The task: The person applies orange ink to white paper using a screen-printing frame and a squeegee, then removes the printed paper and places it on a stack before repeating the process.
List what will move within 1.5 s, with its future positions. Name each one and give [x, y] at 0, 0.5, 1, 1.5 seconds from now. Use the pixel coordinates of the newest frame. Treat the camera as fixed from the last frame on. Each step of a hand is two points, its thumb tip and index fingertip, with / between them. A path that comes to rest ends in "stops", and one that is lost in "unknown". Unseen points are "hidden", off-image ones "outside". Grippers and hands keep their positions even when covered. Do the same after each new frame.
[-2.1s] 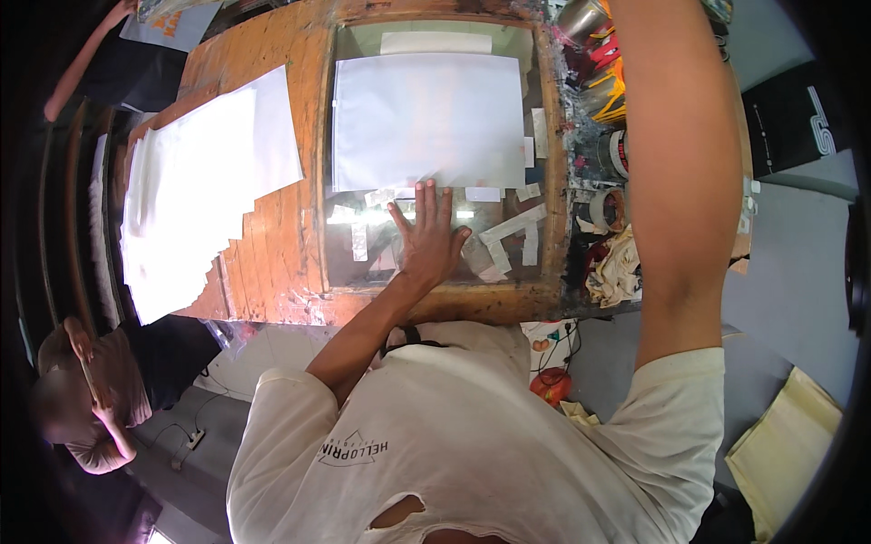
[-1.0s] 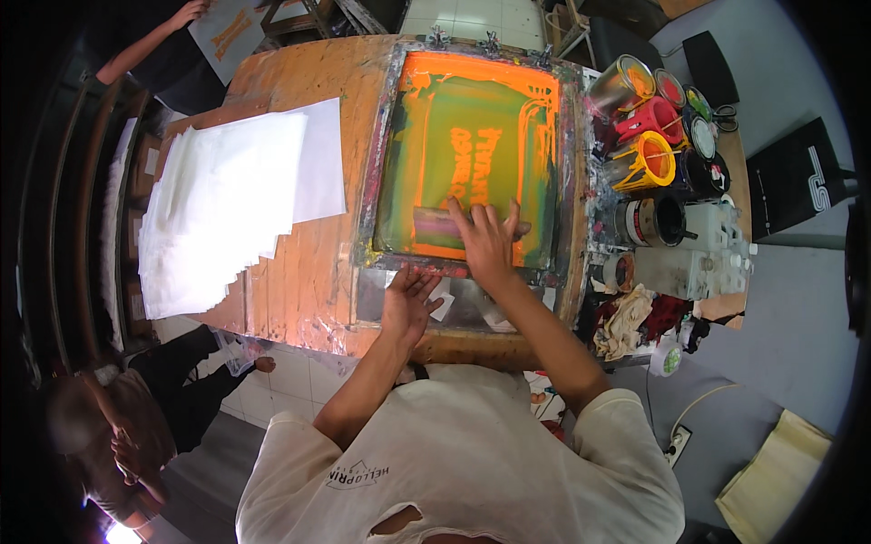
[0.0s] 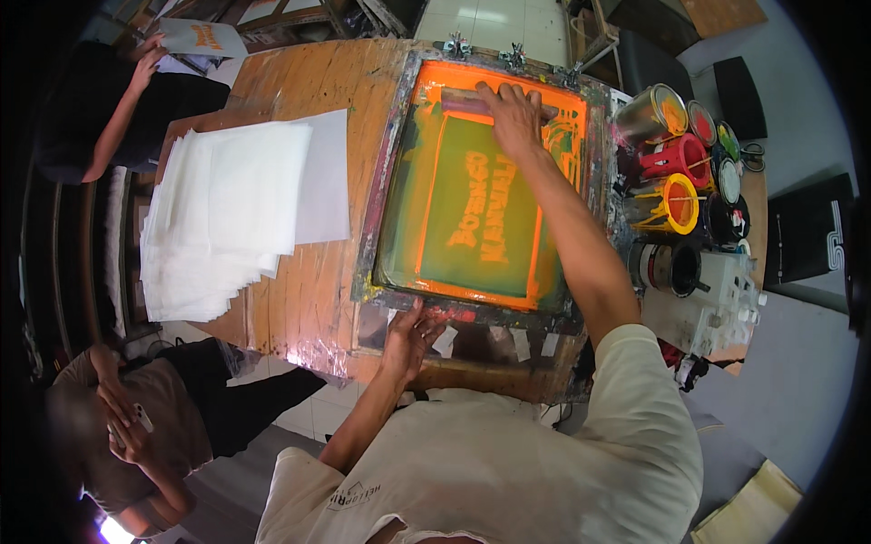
screen-printing frame with green mesh: [479, 184] [485, 194] [517, 138] [570, 71]
wooden squeegee: [495, 106] [486, 291] [525, 87] hidden
white paper sheet: hidden hidden [482, 206] [456, 189]
left hand: [417, 301]/[423, 312] [412, 295]/[431, 293] [396, 178]/[393, 184] [365, 181]/[360, 186]
right hand: [504, 114]/[481, 85] [481, 300]/[469, 260] [545, 37]/[578, 74] outside

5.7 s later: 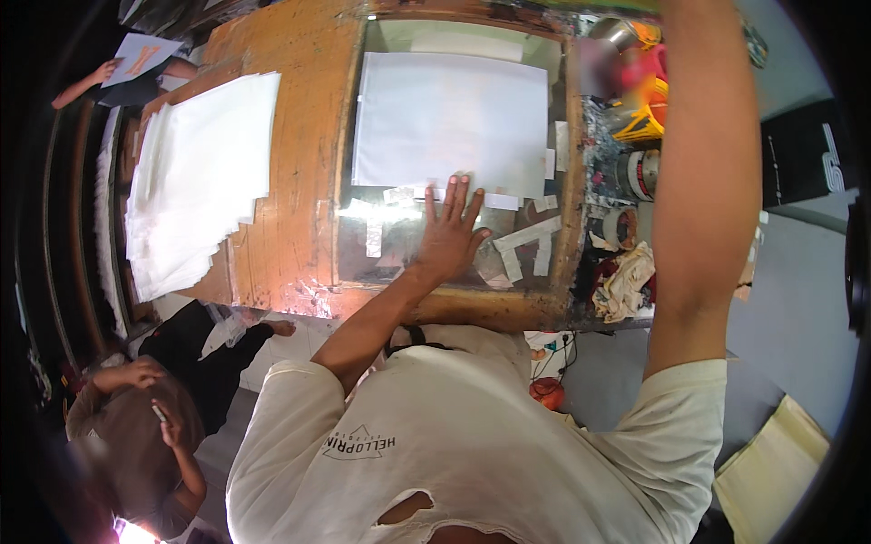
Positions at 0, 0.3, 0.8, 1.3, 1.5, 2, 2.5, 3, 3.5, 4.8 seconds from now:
screen-printing frame with green mesh: hidden outside [454, 107] [456, 101] [455, 102] [451, 103] [450, 101] [446, 54] outside outside
wooden squeegee: hidden hidden [458, 174] [459, 139] [463, 71] [508, 21] [469, 130] [453, 94] hidden hidden
white paper sheet: [452, 122] [451, 129] hidden hidden hidden hidden hidden hidden [457, 113] [136, 61]
left hand: [487, 232]/[479, 190] [475, 230]/[465, 188] [393, 215]/[411, 220] [393, 219]/[414, 227] [393, 221]/[413, 233] [398, 228]/[408, 237] [401, 220]/[410, 225] [359, 167]/[379, 155] [385, 124]/[366, 126] [344, 181]/[341, 175]

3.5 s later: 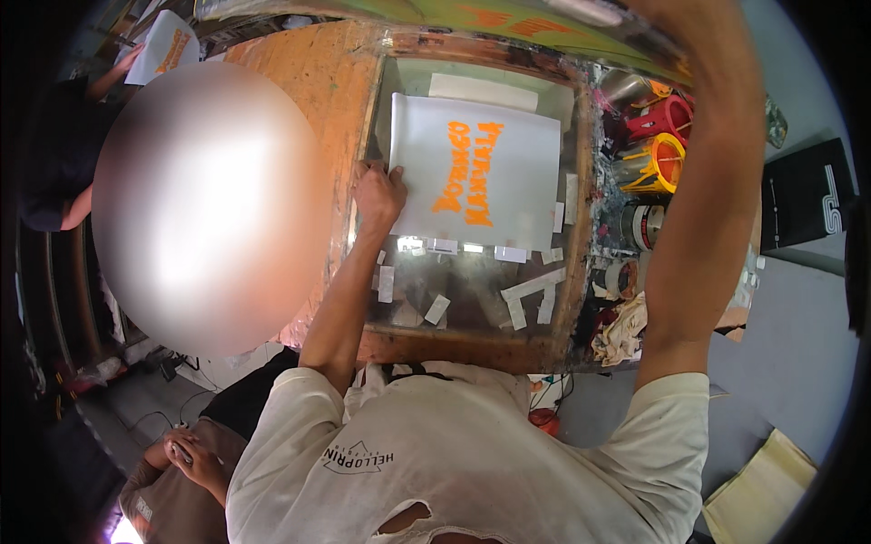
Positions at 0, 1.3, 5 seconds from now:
screen-printing frame with green mesh: [524, 16] [470, 16] hidden
white paper sheet: [474, 170] [136, 62] [136, 62]
white paper sheet: hidden [323, 177] [463, 173]
left hand: [399, 167]/[380, 168] [357, 223]/[354, 216] [491, 279]/[480, 240]

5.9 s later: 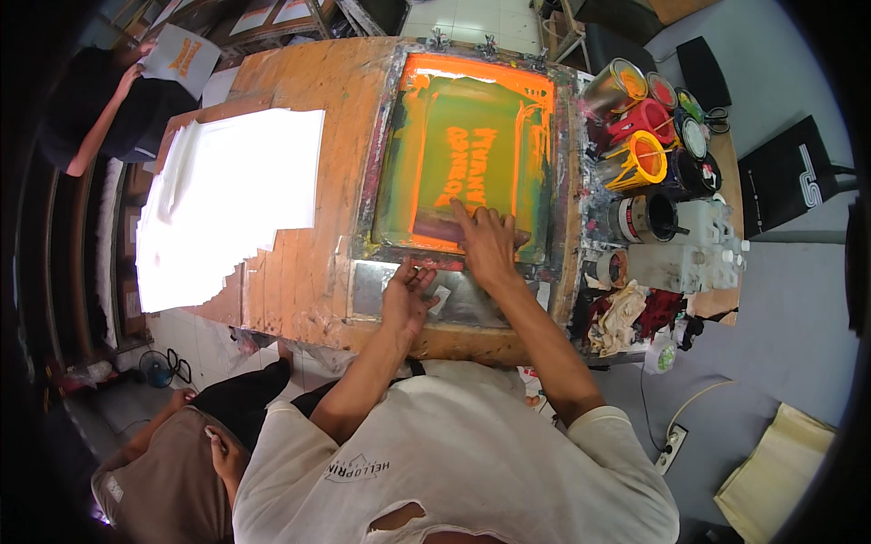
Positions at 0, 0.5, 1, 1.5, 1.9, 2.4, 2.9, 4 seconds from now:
screen-printing frame with green mesh: [465, 156] [467, 153] [465, 155] [465, 154] [467, 145] [479, 59] [511, 6] [458, 22]
wooden squeegee: [470, 230] [471, 165] [492, 87] [474, 107] [479, 227] [498, 17] hidden outside
white paper sheet: hidden hidden hidden hidden hidden [478, 154] [435, 133] [135, 105]
left hand: [406, 256]/[419, 264] [402, 256]/[420, 268] [405, 265]/[414, 278] [409, 261]/[421, 274] [411, 247]/[420, 248] [382, 145]/[384, 157] [352, 160]/[345, 169] [320, 213]/[317, 219]
right hand: [471, 235]/[455, 199] [473, 169]/[457, 140] [489, 97]/[484, 66] [479, 114]/[457, 89] [483, 236]/[467, 197] [499, 10]/[529, 33] outside outside

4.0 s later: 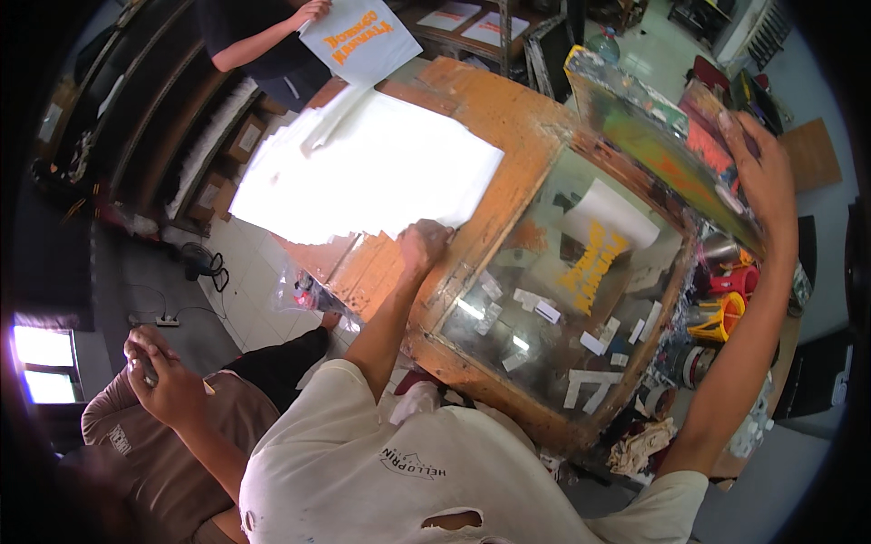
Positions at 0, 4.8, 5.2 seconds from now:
screen-printing frame with green mesh: [660, 150] hidden [695, 223]
white paper sheet: [449, 184] [585, 263] [585, 265]
left hand: [450, 232]/[443, 235] [574, 357]/[585, 322] [572, 355]/[582, 324]
right hand: [724, 115]/[727, 117] [716, 117]/[720, 151] [724, 131]/[724, 164]

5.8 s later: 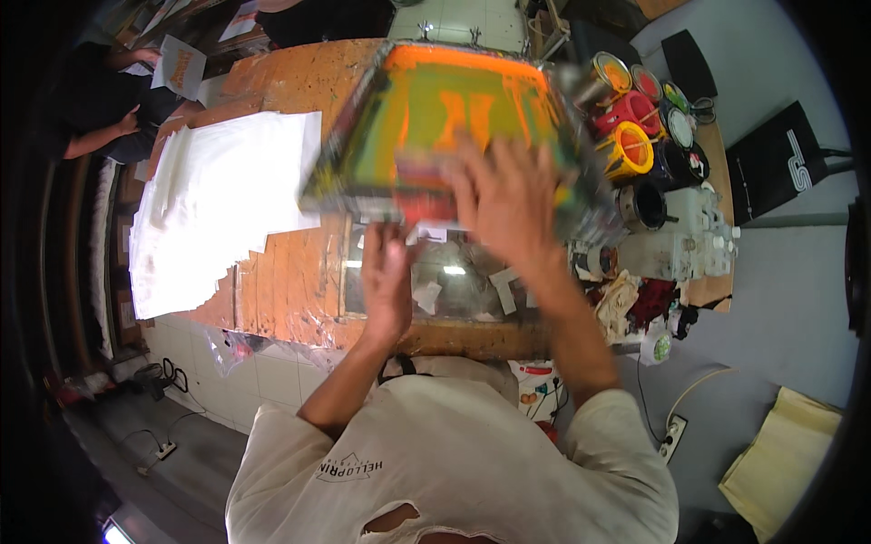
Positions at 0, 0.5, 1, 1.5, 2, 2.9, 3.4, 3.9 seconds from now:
screen-printing frame with green mesh: [456, 129] [452, 153] [455, 152] [450, 154] [453, 148] [488, 20] [466, 10] [469, 18]
wooden squeegee: [476, 169] [458, 230] [463, 112] [498, 82] [475, 193] [502, 29] outside outside
white paper sheet: hidden hidden hidden hidden hidden [456, 170] [278, 142] [229, 129]
white paper sheet: [308, 163] [308, 163] [308, 163] [308, 163] [308, 163] [308, 163] [308, 163] [321, 182]
left hand: [395, 243]/[394, 210] [397, 256]/[407, 268] [393, 254]/[412, 267] [398, 262]/[412, 274] [401, 250]/[414, 261] [389, 174]/[374, 176] [228, 157]/[205, 153] [366, 238]/[345, 220]
right hand: [457, 170]/[461, 136] [459, 233]/[441, 202] [464, 117]/[451, 85] [502, 90]/[488, 62] [473, 204]/[448, 170] outside outside outside

